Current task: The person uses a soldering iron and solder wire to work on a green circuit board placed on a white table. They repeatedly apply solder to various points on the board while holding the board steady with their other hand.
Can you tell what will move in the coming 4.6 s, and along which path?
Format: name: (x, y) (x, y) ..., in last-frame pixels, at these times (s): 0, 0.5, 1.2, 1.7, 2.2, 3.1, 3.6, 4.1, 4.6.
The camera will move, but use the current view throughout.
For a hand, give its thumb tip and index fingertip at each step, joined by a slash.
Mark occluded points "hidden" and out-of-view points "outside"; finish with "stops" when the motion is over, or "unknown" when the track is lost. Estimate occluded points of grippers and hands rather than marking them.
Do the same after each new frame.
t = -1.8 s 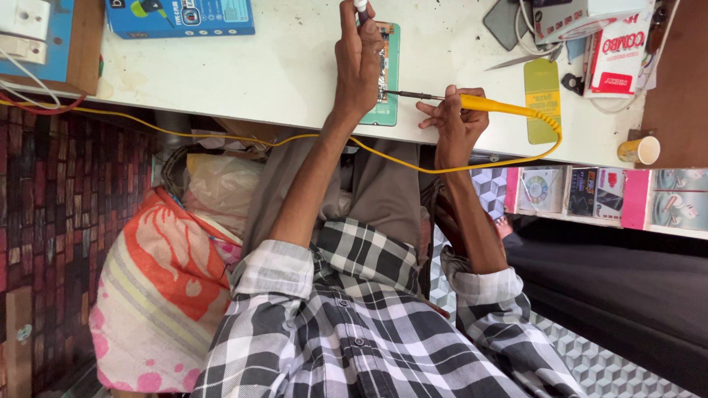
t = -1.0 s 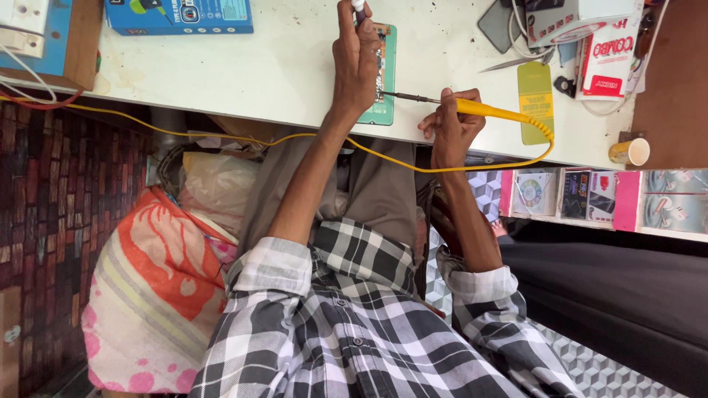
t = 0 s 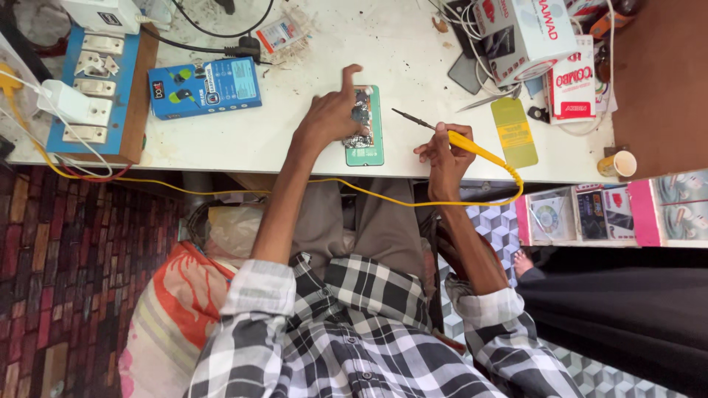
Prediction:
yellow soldering iron: (454, 137) (457, 140) (458, 138) (454, 134) (452, 138) (447, 148) (438, 146) (439, 151) (431, 152)
solder wire tube with white cap: hidden hidden hidden (344, 138) (329, 113) (303, 102) (301, 99) (304, 90) (297, 101)
left hand: (366, 132)/(353, 74) (341, 122)/(293, 113) (339, 130)/(322, 110) (350, 153)/(338, 123) (336, 117)/(347, 112) (309, 102)/(320, 90) (310, 100)/(307, 78) (316, 89)/(304, 70) (307, 97)/(304, 82)
right hand: (441, 126)/(443, 129) (445, 126)/(448, 129) (445, 126)/(449, 128) (442, 126)/(448, 120) (432, 133)/(442, 125) (438, 136)/(431, 137) (426, 129)/(424, 140) (425, 134)/(420, 144) (413, 136)/(413, 147)

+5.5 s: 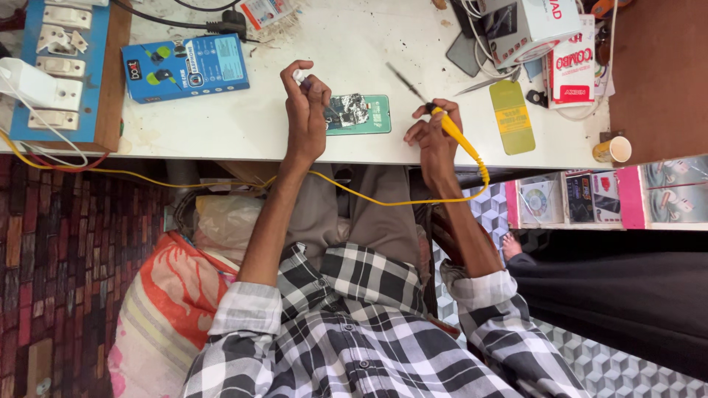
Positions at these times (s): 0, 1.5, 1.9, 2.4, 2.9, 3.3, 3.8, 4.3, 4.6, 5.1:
yellow soldering iron: (445, 122) (440, 115) (433, 113) (429, 113) (431, 113) (430, 112) (434, 118) (438, 116) (444, 120) (435, 120)
solder wire tube with white cap: (304, 82) (302, 78) (301, 78) (302, 77) (305, 78) (304, 76) (309, 78) (306, 76) (303, 79) (324, 79)
left hand: (316, 80)/(313, 66) (314, 75)/(304, 52) (312, 74)/(306, 59) (314, 75)/(306, 61) (319, 78)/(311, 64) (319, 76)/(309, 63) (322, 80)/(313, 65) (320, 77)/(313, 65) (319, 78)/(310, 68) (333, 87)/(329, 62)
right hand: (440, 110)/(435, 103) (426, 102)/(425, 106) (420, 100)/(420, 105) (412, 103)/(414, 107) (414, 105)/(416, 109) (414, 103)/(417, 109) (415, 106)/(420, 114) (423, 107)/(429, 104) (427, 103)/(431, 111) (414, 109)/(420, 113)

